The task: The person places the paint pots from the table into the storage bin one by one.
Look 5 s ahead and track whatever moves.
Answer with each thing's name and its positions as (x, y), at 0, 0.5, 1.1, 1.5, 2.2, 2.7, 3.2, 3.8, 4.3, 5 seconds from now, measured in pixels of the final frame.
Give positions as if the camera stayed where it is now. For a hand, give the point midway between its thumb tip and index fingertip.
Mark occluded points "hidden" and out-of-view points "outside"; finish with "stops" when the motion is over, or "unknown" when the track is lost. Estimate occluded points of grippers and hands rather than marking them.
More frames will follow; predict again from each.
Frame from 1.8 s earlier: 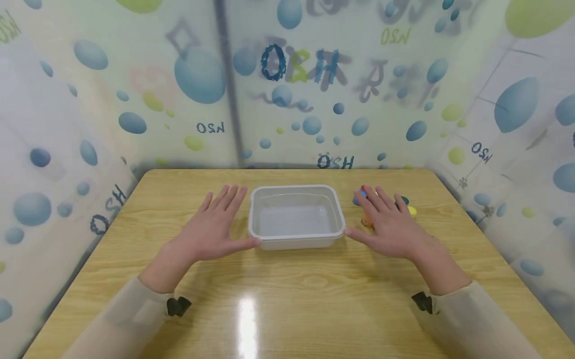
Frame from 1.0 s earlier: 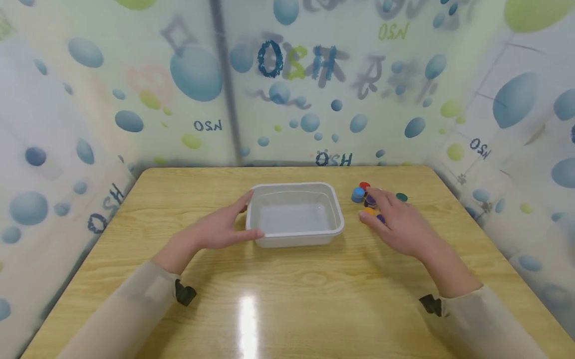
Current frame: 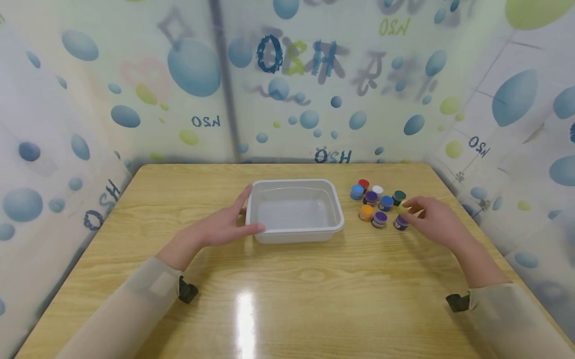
purple-lidded paint pot: (401, 222) (401, 222) (404, 216) (388, 205) (324, 185) (276, 195) (266, 204) stops
right hand: (397, 211) (400, 221) (399, 218) (383, 207) (321, 187) (272, 196) (261, 205) (262, 200) (300, 189) (366, 208)

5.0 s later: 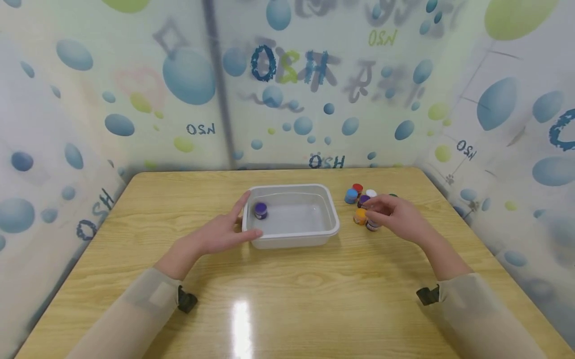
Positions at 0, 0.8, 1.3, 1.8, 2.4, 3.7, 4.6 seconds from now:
purple-lidded paint pot: (373, 224) (375, 222) (364, 211) (326, 208) (270, 209) (260, 221) (261, 221)
right hand: (360, 211) (369, 223) (359, 214) (321, 211) (266, 210) (256, 217) (341, 205)

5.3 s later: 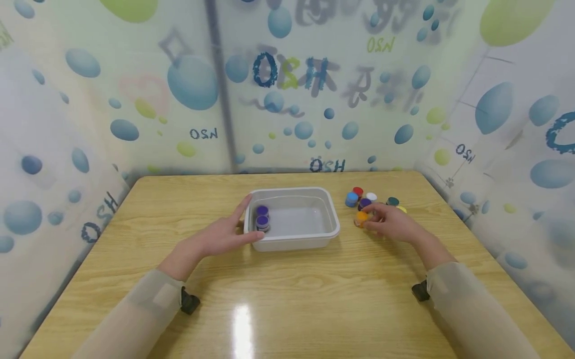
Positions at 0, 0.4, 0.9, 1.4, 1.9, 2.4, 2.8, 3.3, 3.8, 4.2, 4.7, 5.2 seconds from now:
orange paint pot: (361, 218) (363, 217) (360, 200) (326, 204) (289, 214) (267, 224) (266, 227) (266, 230) stops
right hand: (357, 220) (358, 218) (355, 203) (321, 207) (285, 217) (262, 227) (261, 229) (261, 230) (261, 231) (262, 231) (270, 215) (314, 205)

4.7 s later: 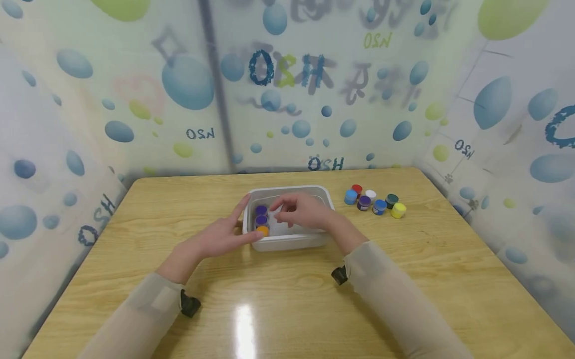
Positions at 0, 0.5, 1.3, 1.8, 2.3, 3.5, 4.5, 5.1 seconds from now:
yellow paint pot: (398, 210) (398, 210) (398, 210) (398, 210) (398, 211) (365, 206) (293, 206) (275, 210)
right hand: (269, 215) (313, 204) (374, 209) (395, 205) (395, 208) (362, 206) (290, 208) (270, 210)

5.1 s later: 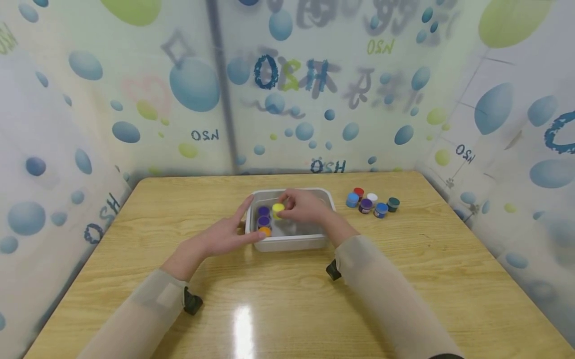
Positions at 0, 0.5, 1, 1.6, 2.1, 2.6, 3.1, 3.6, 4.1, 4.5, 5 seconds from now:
blue-lidded paint pot: (381, 210) (381, 210) (381, 210) (381, 210) (381, 210) (381, 210) (381, 210) (381, 210) (381, 211) (373, 205) (345, 204)
right hand: (273, 211) (274, 215) (271, 212) (272, 207) (293, 201) (331, 200) (367, 204) (378, 206) (376, 210) (369, 206) (340, 206)

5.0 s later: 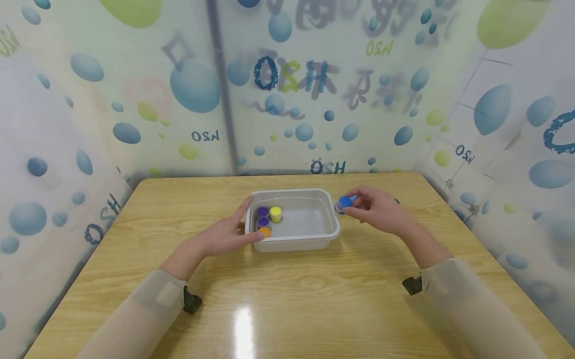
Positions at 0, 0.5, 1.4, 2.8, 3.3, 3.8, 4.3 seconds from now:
blue-lidded paint pot: (344, 204) (308, 208) (277, 221) stops
right hand: (340, 206) (303, 209) (272, 221) (276, 213) (315, 209) (356, 212) (390, 208)

